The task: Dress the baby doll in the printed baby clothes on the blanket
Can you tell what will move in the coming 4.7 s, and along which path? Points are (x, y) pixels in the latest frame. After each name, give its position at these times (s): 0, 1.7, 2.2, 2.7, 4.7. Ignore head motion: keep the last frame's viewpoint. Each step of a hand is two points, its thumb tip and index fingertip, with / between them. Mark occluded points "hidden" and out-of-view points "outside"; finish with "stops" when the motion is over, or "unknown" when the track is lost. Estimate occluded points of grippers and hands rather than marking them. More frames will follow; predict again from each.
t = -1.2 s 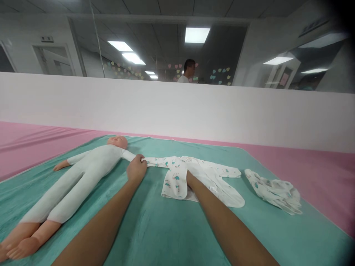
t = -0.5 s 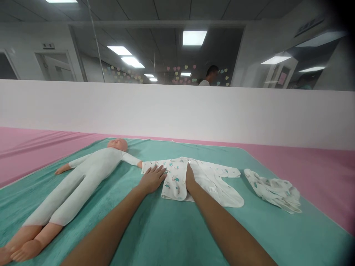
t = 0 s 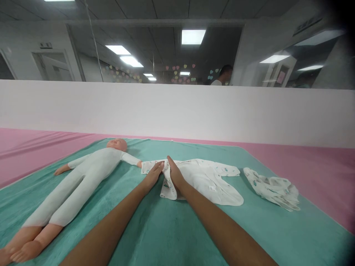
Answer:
left hand: (163, 163)/(166, 162) (188, 193)/(186, 181) (187, 188)/(194, 186) (185, 194)/(182, 197) (153, 169)/(149, 174)

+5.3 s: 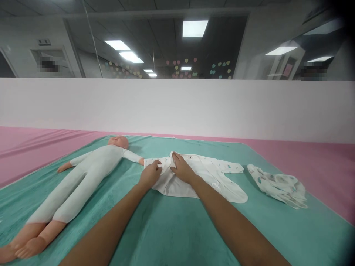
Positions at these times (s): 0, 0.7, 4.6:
baby doll with white cloth body: (90, 170) (90, 170) (199, 176)
printed long-sleeved baby shirt: (195, 175) (195, 176) (175, 172)
left hand: (162, 168)/(162, 165) (163, 167)/(165, 162) (195, 177)/(187, 161)
right hand: (172, 167)/(171, 154) (169, 168)/(168, 161) (210, 161)/(203, 164)

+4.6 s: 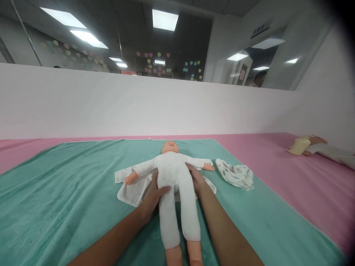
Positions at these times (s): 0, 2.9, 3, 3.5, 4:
baby doll with white cloth body: (176, 181) (169, 185) (167, 184) stops
printed long-sleeved baby shirt: (151, 183) (149, 176) (148, 177) (150, 167) (150, 166)
left hand: (171, 186)/(163, 168) (150, 166)/(153, 164) (148, 164)/(152, 163) (163, 169)/(157, 178) (167, 180)/(165, 185)
right hand: (185, 164)/(179, 167) (178, 178)/(178, 168) (176, 180)/(176, 168) (174, 179)/(176, 168) (174, 176)/(179, 166)

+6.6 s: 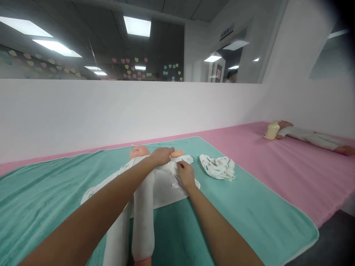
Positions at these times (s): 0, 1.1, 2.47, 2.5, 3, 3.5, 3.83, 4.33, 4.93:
baby doll with white cloth body: (140, 194) (145, 194) (139, 212) (139, 214) (139, 214) (143, 208) (145, 205) stops
printed long-sleeved baby shirt: (158, 183) (160, 182) (144, 185) stops
printed baby pants: (218, 167) (218, 167) (218, 167) (218, 167) (237, 162) (206, 166) (196, 198) outside hidden
left hand: (168, 159)/(172, 156) (173, 163)/(172, 159) (116, 241)/(143, 218) (114, 249)/(140, 224) (124, 219)/(127, 203) unknown

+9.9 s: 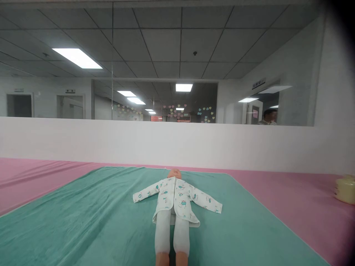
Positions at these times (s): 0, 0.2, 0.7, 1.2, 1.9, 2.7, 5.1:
printed baby pants: hidden hidden hidden outside (173, 252) (164, 238) (161, 238)

